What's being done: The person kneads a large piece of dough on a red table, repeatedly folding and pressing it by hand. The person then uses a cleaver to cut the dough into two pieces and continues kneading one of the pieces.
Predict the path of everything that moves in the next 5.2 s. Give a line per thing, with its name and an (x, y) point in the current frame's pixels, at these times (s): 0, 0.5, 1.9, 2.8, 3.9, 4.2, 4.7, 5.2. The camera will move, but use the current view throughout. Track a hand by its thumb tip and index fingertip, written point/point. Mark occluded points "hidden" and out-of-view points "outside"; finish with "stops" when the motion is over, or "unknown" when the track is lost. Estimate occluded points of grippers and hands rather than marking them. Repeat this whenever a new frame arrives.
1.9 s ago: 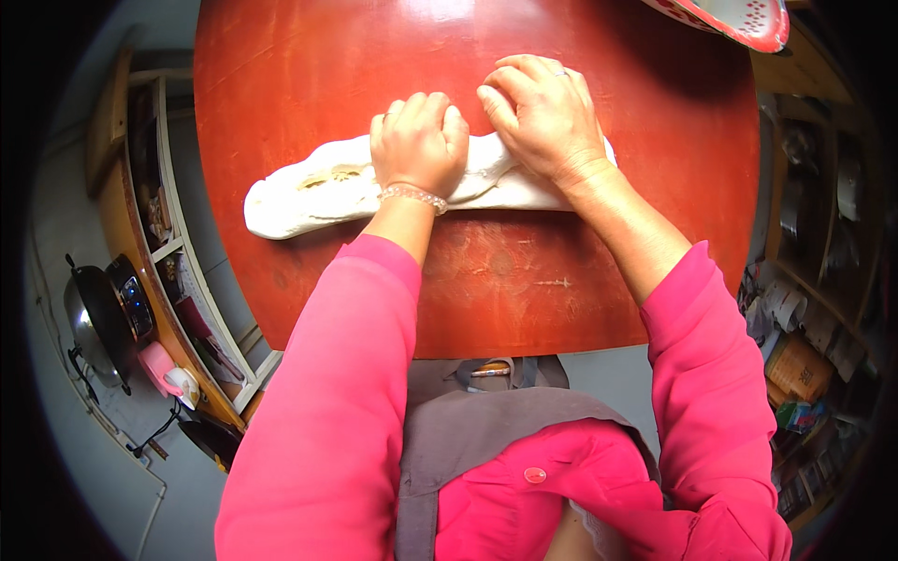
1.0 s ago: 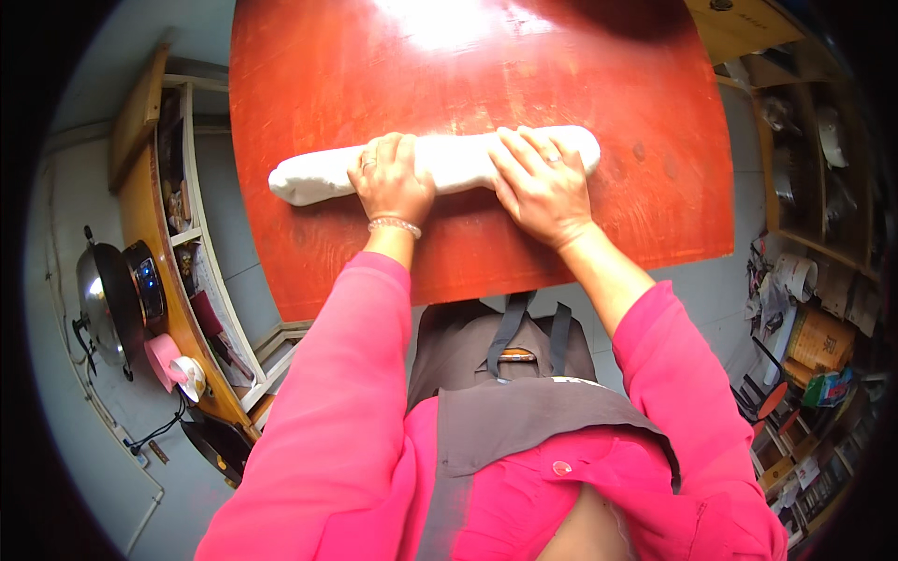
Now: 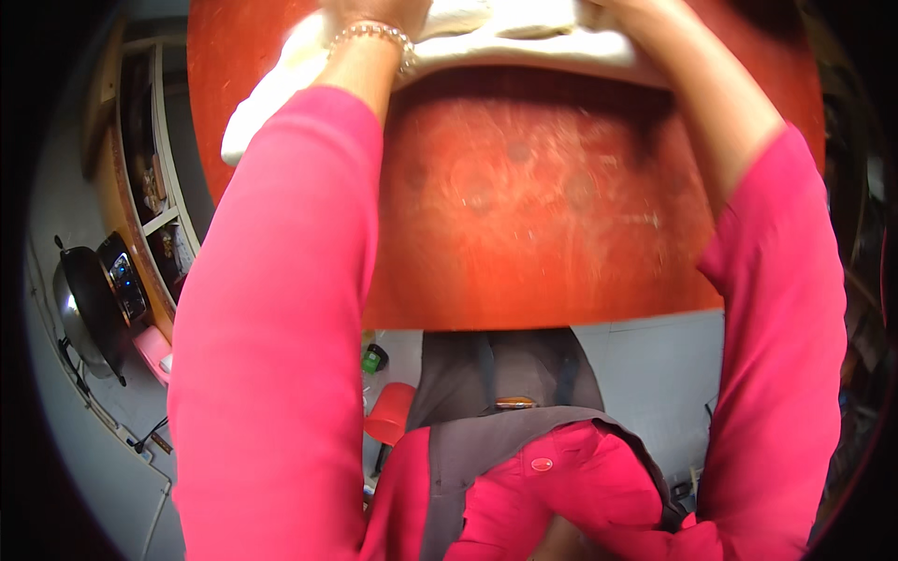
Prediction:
large piece of white dough: (463, 35) (462, 123) (455, 129) (430, 23) (398, 53) (414, 27) (466, 145) (470, 122)
left hand: outside (376, 89)/(373, 82) (330, 114)/(328, 102) (287, 8)/(287, 17) (257, 40)/(265, 52) (257, 15)/(269, 33) (419, 67)/(404, 70) (493, 32)/(481, 47)
right hand: outside (556, 132)/(564, 95) (551, 148)/(546, 105) outside outside outside (564, 151)/(573, 140) (557, 69)/(562, 67)

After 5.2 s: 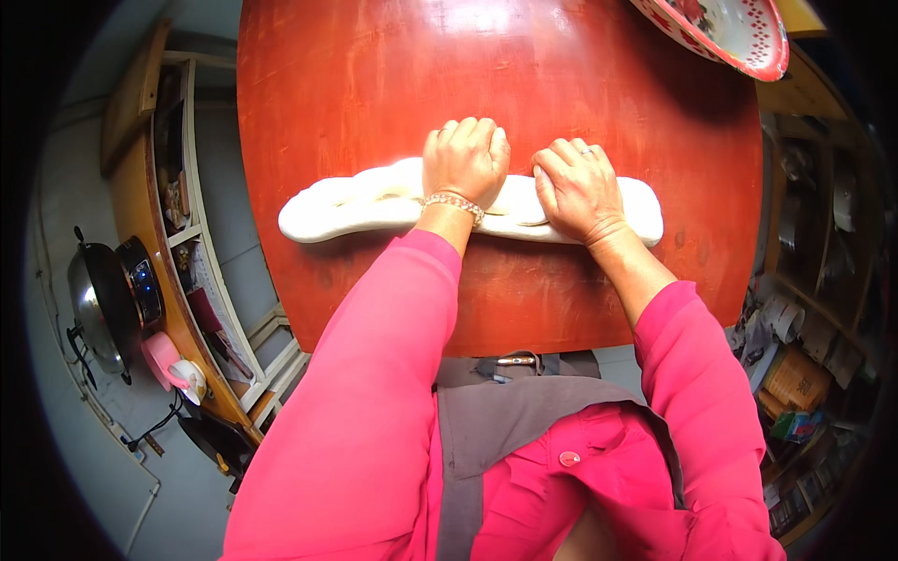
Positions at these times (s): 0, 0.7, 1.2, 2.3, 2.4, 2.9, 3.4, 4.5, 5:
large piece of white dough: (474, 205) (491, 202) (487, 230) (497, 218) (492, 240) (498, 200) (505, 160) (474, 165) (480, 167)
left hand: (497, 135)/(487, 146) (492, 154)/(487, 145) (569, 229)/(561, 225) (517, 170)/(510, 167) (509, 205)/(502, 201) (521, 147)/(513, 144) (515, 103)/(511, 96) (445, 97)/(444, 89) (440, 103)/(433, 102)
right hand: (539, 170)/(542, 168) (541, 198)/(538, 182) (590, 239)/(596, 232) (574, 247)/(580, 238) (570, 271)/(577, 257) (587, 161)/(589, 155) (565, 110)/(570, 111) (570, 138)/(570, 135) (557, 187)/(561, 160)

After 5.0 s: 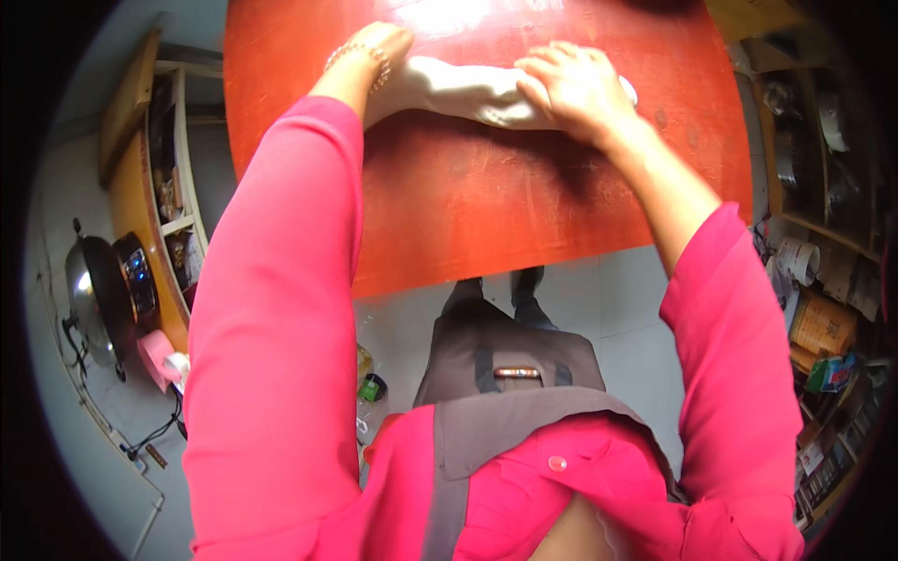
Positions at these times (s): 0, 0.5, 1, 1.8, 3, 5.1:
large piece of white dough: (449, 90) (440, 110) (418, 87) (436, 119) (424, 71) (483, 69)
left hand: (404, 45)/(399, 52) (384, 96)/(383, 94) (373, 44)/(373, 47) (337, 114)/(339, 112) (252, 109)/(238, 118) (426, 42)/(428, 32)
right hand: (523, 82)/(522, 61) (533, 90)/(538, 75) (522, 7)/(524, 6) (536, 114)/(535, 88) (502, 17)/(509, 24) (450, 42)/(463, 41)

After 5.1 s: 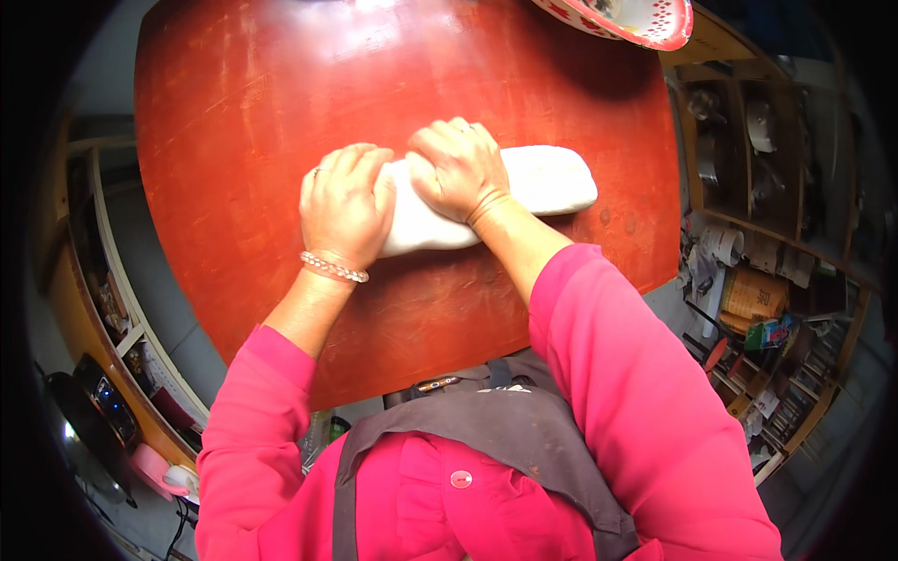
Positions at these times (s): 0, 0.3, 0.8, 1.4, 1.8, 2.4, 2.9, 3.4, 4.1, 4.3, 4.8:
large piece of white dough: (446, 201) (447, 174) (457, 236) (446, 195) (430, 158) (465, 228) (452, 181) (454, 156) (455, 178) (453, 166) (470, 168)
left hand: (386, 172)/(386, 155) (367, 110)/(362, 115) (382, 244)/(376, 218) (369, 149)/(371, 149) (342, 91)/(343, 99) (371, 254)/(361, 229) (339, 168)/(347, 168) (331, 137)/(335, 134) (403, 154)/(391, 148) (388, 111)/(380, 135) (394, 128)/(383, 127)
right hand: (407, 161)/(420, 155) (401, 95)/(408, 94) (411, 220)/(419, 208) (407, 152)/(413, 150) (391, 74)/(398, 76) (386, 249)/(385, 233) (355, 165)/(364, 166) (340, 122)/(349, 114) (431, 135)/(434, 134) (411, 100)/(420, 106) (422, 124)/(418, 116)

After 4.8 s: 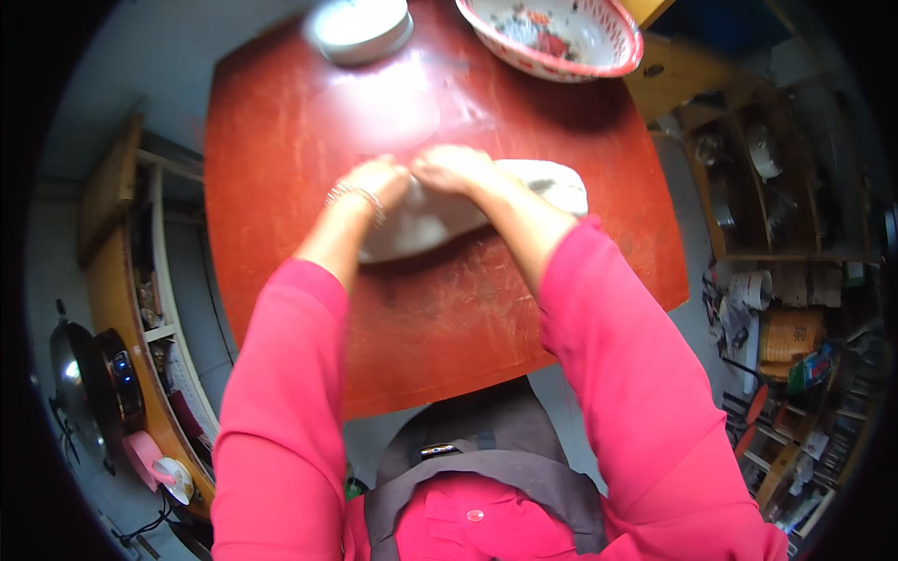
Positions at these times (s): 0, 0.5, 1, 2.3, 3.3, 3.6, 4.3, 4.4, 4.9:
large piece of white dough: (466, 208) (465, 202) (461, 186) (465, 182) (423, 182) (426, 180) (406, 203) (404, 209) (408, 201)
left hand: (400, 172)/(395, 175) (462, 171)/(453, 177) (443, 124)/(434, 136) (462, 108)/(455, 122) (389, 202)/(363, 174) (390, 197)/(366, 177) (398, 139)/(386, 138) (409, 160)/(399, 154) (405, 139)/(397, 148)
right hand: (421, 167)/(421, 165) (470, 171)/(474, 171) (454, 124)/(462, 130) (515, 133)/(510, 132) (392, 188)/(378, 159) (386, 172)/(380, 161) (418, 121)/(424, 118) (424, 140)/(427, 140) (429, 144)/(431, 143)

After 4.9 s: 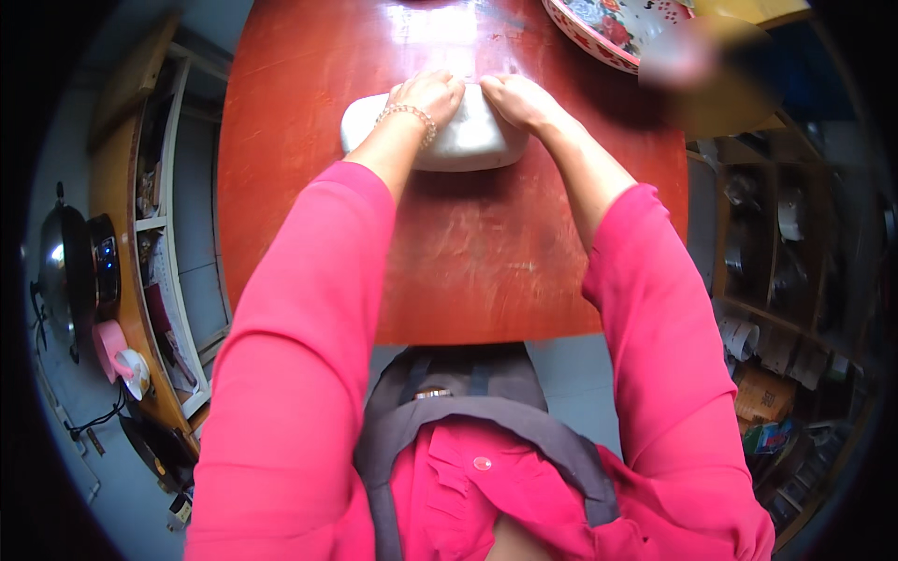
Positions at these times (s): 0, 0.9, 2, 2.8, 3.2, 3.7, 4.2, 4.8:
large piece of white dough: (442, 132) (443, 138) (442, 159) (440, 123) (436, 184) (440, 169) (442, 149) (441, 200)
left hand: (457, 71)/(446, 79) (489, 86)/(479, 95) (437, 138)/(429, 126) (460, 71)/(447, 81) (485, 143)/(481, 143) (498, 120)/(494, 126) (501, 77)/(488, 83) (472, 192)/(464, 174)
right hand: (479, 84)/(479, 85) (500, 101)/(495, 97) (475, 164)/(480, 143) (486, 80)/(488, 85) (496, 162)/(497, 157) (505, 128)/(499, 125) (504, 83)/(496, 82) (481, 219)/(480, 202)

